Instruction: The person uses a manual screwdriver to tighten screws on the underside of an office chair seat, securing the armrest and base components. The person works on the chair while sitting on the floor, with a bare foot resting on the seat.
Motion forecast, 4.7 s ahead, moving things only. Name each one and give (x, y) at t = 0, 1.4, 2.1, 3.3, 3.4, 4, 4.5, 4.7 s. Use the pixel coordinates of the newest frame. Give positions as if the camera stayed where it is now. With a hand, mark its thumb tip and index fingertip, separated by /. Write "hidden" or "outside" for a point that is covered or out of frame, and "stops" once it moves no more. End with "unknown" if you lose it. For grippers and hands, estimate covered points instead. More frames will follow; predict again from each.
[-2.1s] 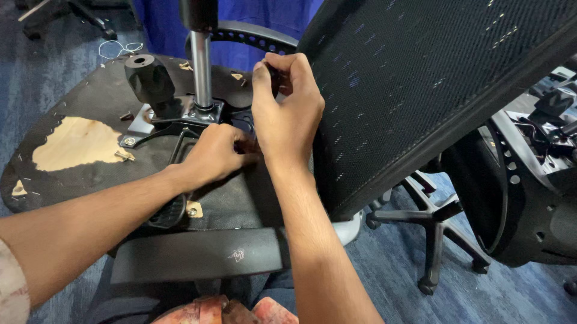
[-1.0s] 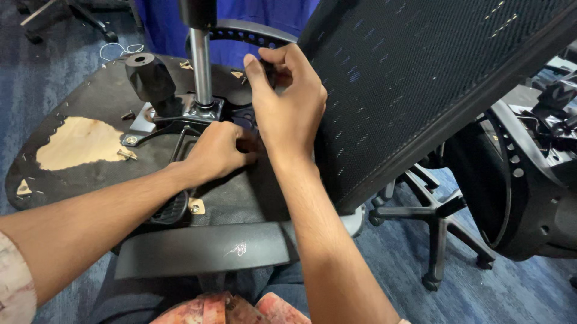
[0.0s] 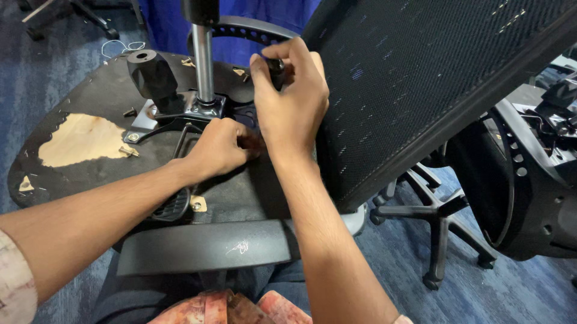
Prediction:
black-handled screwdriver: (275, 76) (270, 75) (275, 75) (271, 76) (269, 76) (269, 74) (252, 77) (280, 72)
right hand: (257, 59)/(271, 58) (250, 59)/(268, 59) (259, 59)/(269, 51) (251, 55)/(259, 50) (248, 58)/(263, 56) (248, 52)/(253, 50) (237, 71)/(253, 47) (266, 64)/(285, 51)

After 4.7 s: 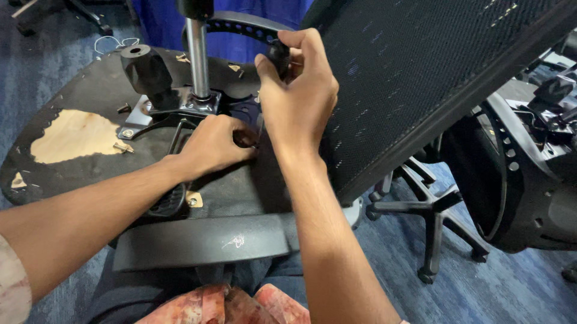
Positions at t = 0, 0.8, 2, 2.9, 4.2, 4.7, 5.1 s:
black-handled screwdriver: (277, 67) (295, 78) (362, 66) (453, 47) (417, 80) (359, 69) (335, 67)
black mesh-back office chair with worn seat: (209, 115) (209, 115) (227, 136) (256, 152) (305, 148) (249, 138) (258, 146)
silver screw: (256, 145) (291, 139) stops
left hand: (253, 152)/(252, 139) (241, 143)/(256, 130) (317, 240)/(303, 201) (286, 247)/(295, 210) (276, 183)/(269, 155) (109, 114)/(68, 94) (138, 144)/(87, 115)
right hand: (263, 59)/(282, 45) (281, 70)/(300, 58) (352, 36)/(379, 16) (453, 8)/(435, 27) (412, 55)/(423, 36) (345, 39)/(366, 24) (315, 36)/(343, 14)

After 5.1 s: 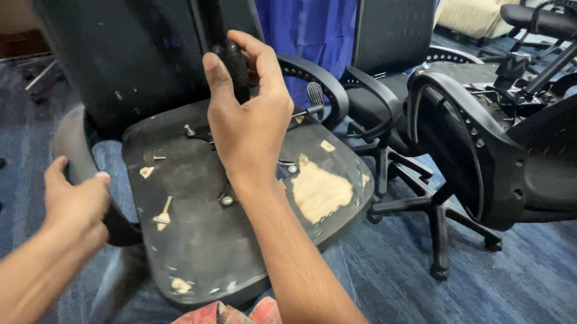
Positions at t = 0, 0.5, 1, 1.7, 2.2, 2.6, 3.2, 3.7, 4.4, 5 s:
black-handled screwdriver: (238, 79) (235, 91) (202, 84) (181, 96) (168, 104) (161, 103) (156, 99) (155, 104) (160, 103) (151, 104)
black mesh-back office chair with worn seat: (216, 160) (214, 163) (184, 141) (213, 144) stops
silver screw: (189, 130) (189, 130) (189, 130) (189, 130) (172, 163) (169, 161) (172, 159) (172, 160) hidden hidden
left hand: (108, 176)/(59, 157) (102, 207)/(91, 195) (155, 203)/(147, 204) (184, 190)/(167, 174) (196, 172)/(191, 164) (195, 170)/(189, 163) (196, 169)/(191, 163) (195, 168)/(189, 163) (189, 163)/(185, 163) (190, 156)/(181, 163)
right hand: (209, 57)/(234, 37) (209, 69)/(233, 49) (178, 70)/(202, 51) (171, 80)/(183, 58) (168, 86)/(160, 60) (159, 86)/(157, 61) (151, 89)/(152, 63) (149, 93)/(149, 67) (133, 94)/(155, 77) (123, 90)/(134, 78)

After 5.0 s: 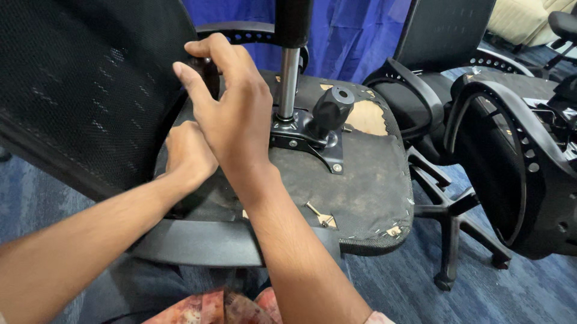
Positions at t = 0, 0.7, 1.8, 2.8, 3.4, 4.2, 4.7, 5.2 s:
left hand: (225, 138)/(214, 145) (234, 140)/(221, 132) (232, 141)/(217, 138) (236, 141)/(218, 134) (234, 138)/(220, 132) stops
right hand: (182, 62)/(196, 50) (182, 68)/(192, 52) (192, 52)/(202, 48) (188, 67)/(202, 63) (186, 52)/(194, 50) (186, 52)/(187, 44) (189, 55)/(199, 53) (183, 68)/(198, 63)

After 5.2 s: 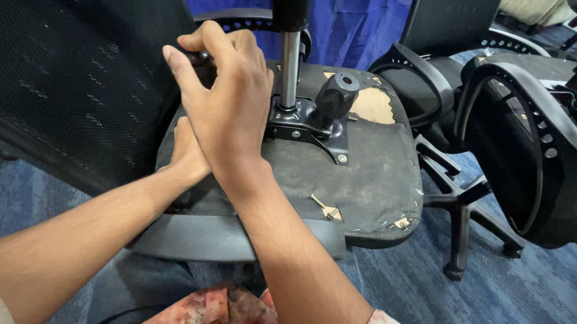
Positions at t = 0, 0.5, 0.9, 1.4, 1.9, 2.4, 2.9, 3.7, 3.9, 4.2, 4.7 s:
black-handled screwdriver: (206, 72) (209, 68) (210, 70) (208, 71) (201, 71) (212, 68) (213, 62) (210, 66) (208, 65) stops
left hand: (237, 131)/(223, 126) (236, 135)/(224, 128) (234, 137)/(219, 132) (233, 133)/(219, 131) (237, 127)/(223, 120) (229, 134)/(216, 135) (227, 144)/(221, 134) (231, 130)/(219, 129) (234, 130)/(223, 127) (231, 128)/(219, 127) (236, 133)/(225, 129)
right hand: (174, 59)/(190, 53) (180, 39)/(191, 43) (181, 41)/(186, 43) (181, 46)/(189, 34) (168, 46)/(178, 44) (180, 56)/(201, 53) (178, 33)/(186, 32) (182, 44)/(198, 38) (178, 47)/(192, 42) (178, 35)/(187, 28) (177, 50)/(191, 39)

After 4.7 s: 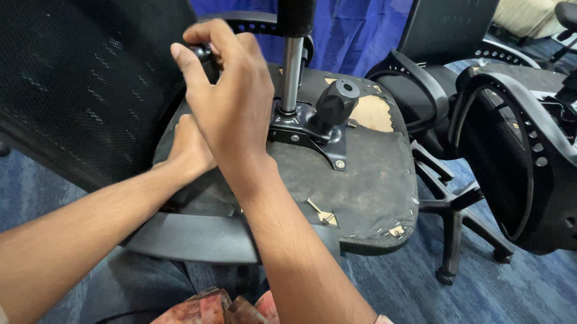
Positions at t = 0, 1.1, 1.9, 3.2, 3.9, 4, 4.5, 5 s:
black-handled screwdriver: (209, 68) (213, 69) (215, 70) (223, 71) (208, 71) (208, 69) (213, 70) (222, 65)
right hand: (182, 52)/(195, 41) (187, 42)/(196, 37) (189, 45)/(199, 42) (199, 61)/(207, 57) (180, 52)/(195, 42) (178, 58)/(200, 53) (186, 40)/(202, 38) (195, 39)/(202, 34)

